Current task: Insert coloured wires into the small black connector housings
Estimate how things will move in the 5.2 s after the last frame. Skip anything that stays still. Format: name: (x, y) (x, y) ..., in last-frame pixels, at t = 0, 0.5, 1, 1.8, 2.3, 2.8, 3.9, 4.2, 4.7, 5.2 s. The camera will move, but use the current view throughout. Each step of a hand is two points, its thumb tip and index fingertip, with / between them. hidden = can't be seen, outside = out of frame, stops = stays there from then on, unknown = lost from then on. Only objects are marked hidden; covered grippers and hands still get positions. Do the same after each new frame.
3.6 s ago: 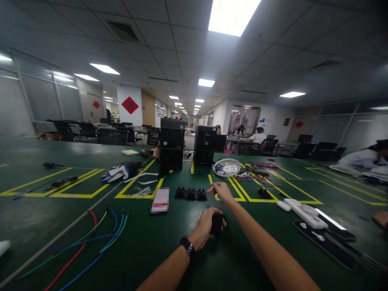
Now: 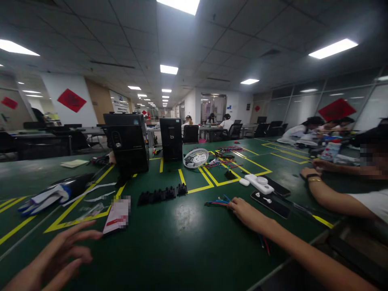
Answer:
black connector housing: (230, 175) (215, 175) (196, 175) (172, 218) (171, 220) (163, 219) (150, 213) (151, 212) (150, 215) (149, 214)
red wire: (262, 238) hidden hidden hidden hidden (237, 211) stops
blue wire: hidden hidden hidden hidden hidden (238, 170) (183, 215) (186, 215) (188, 215) (191, 215)
blue wire: (223, 200) (247, 206) stops
right hand: (232, 212)/(227, 212) (225, 176)/(228, 171) (191, 181)/(194, 175) (242, 204)/(239, 198) (227, 188)/(227, 190) (243, 161)/(242, 163) (156, 219)/(158, 224) stops

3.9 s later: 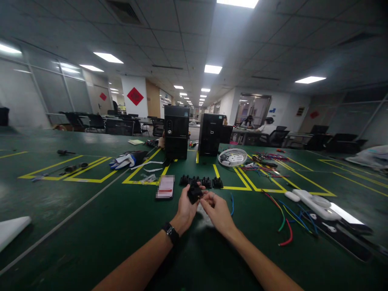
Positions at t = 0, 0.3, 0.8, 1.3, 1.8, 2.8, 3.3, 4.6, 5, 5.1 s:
black connector housing: (195, 193) (196, 193) (195, 195) (195, 194) (197, 194) (200, 194) (196, 196) hidden hidden (199, 202)
blue wire: (232, 204) (234, 205) (236, 206) (238, 207) (239, 208) (241, 213) (237, 216) hidden (100, 209) (100, 209)
right hand: (202, 200)/(202, 204) (201, 201)/(202, 206) (202, 201)/(203, 205) (202, 201)/(202, 205) (200, 203)/(202, 208) (199, 204)/(200, 216) (197, 210)/(194, 220) unknown

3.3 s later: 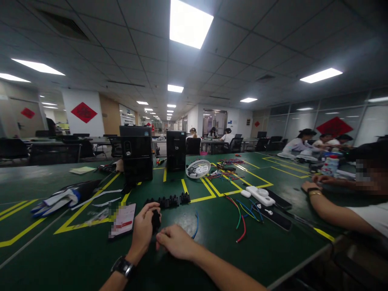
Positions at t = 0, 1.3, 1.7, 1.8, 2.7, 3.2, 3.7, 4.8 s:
black connector housing: (156, 220) hidden hidden (162, 225) (205, 195) (193, 196) (229, 189) (229, 189)
black connector housing: (149, 203) (149, 203) (149, 203) (149, 203) (149, 203) (149, 203) (162, 203) (192, 204)
blue wire: (196, 228) hidden outside stops

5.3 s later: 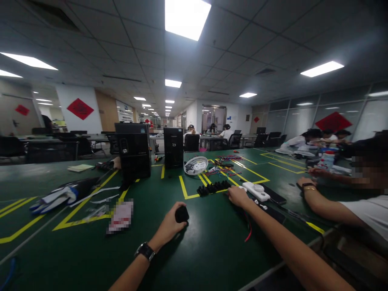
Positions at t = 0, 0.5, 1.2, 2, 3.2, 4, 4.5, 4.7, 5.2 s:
black connector housing: (181, 214) (163, 202) (164, 202) (164, 204) (143, 206) (167, 214) (163, 207) (159, 206) (151, 204)
black connector housing: (202, 191) (202, 191) (202, 191) (202, 191) (202, 191) (202, 191) (202, 191) (202, 191) (186, 201)
red wire: (249, 230) (231, 226) (201, 218) (206, 213) (201, 227) outside stops
left hand: (185, 224)/(186, 207) (172, 205)/(163, 194) (159, 195)/(164, 191) (162, 194)/(171, 194) (140, 199)/(145, 200) (163, 202)/(169, 200) unknown

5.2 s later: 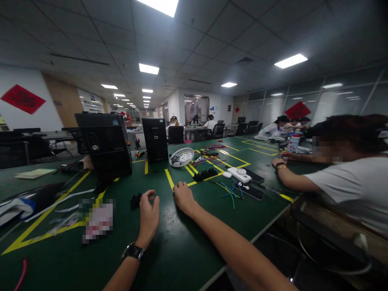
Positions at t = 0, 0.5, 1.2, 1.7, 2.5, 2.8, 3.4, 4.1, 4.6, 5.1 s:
black connector housing: (172, 192) (155, 206) (144, 201) (151, 197) (154, 197) (155, 199) (141, 198) (128, 202) (141, 205) (154, 208)
green wire: (229, 192) (218, 199) (196, 212) (190, 210) (197, 211) (200, 210) (176, 206) (142, 201) (30, 257) (21, 279)
left hand: (158, 196)/(155, 191) (151, 197)/(153, 194) (138, 194)/(141, 189) (143, 192)/(149, 186) (148, 191)/(155, 187) (150, 192)/(155, 189) (137, 191)/(142, 188) (118, 195)/(123, 191) unknown
right hand: (176, 192)/(175, 190) (185, 184)/(182, 181) (157, 197)/(155, 204) (154, 201)/(156, 211) (156, 201)/(161, 215) (157, 204)/(162, 216) (152, 207)/(153, 216) (140, 200)/(145, 208) (47, 186)/(21, 197) (156, 216)/(149, 200)

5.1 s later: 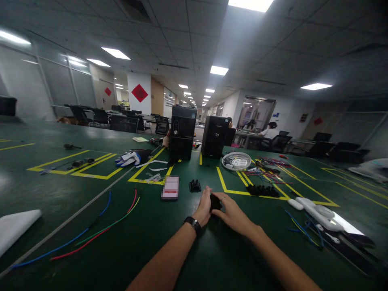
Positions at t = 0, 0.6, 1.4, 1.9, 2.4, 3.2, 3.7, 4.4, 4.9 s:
black connector housing: (215, 202) (207, 185) (212, 187) (212, 187) (212, 187) (212, 187) (212, 187) hidden hidden
black connector housing: (252, 190) (252, 190) (231, 194) (216, 198) (216, 202) (219, 203) (219, 203) (208, 193) (213, 193)
teal wire: (301, 229) (301, 229) (301, 229) (301, 229) (301, 229) (307, 234) (298, 228) (221, 201) hidden
left hand: (208, 187)/(213, 191) (195, 191)/(198, 183) (222, 197)/(225, 190) (218, 192)/(226, 194) (217, 194)/(225, 195) (221, 195)/(228, 196) (221, 195)/(227, 195) (207, 183)/(212, 181) (212, 185)/(218, 183)
right hand: (216, 210)/(212, 193) (207, 189)/(204, 179) (251, 195)/(249, 191) (224, 201)/(226, 193) (312, 224)/(307, 223) (289, 211)/(290, 215) (290, 214)/(291, 211) (218, 200)/(219, 205) (217, 202)/(218, 207)

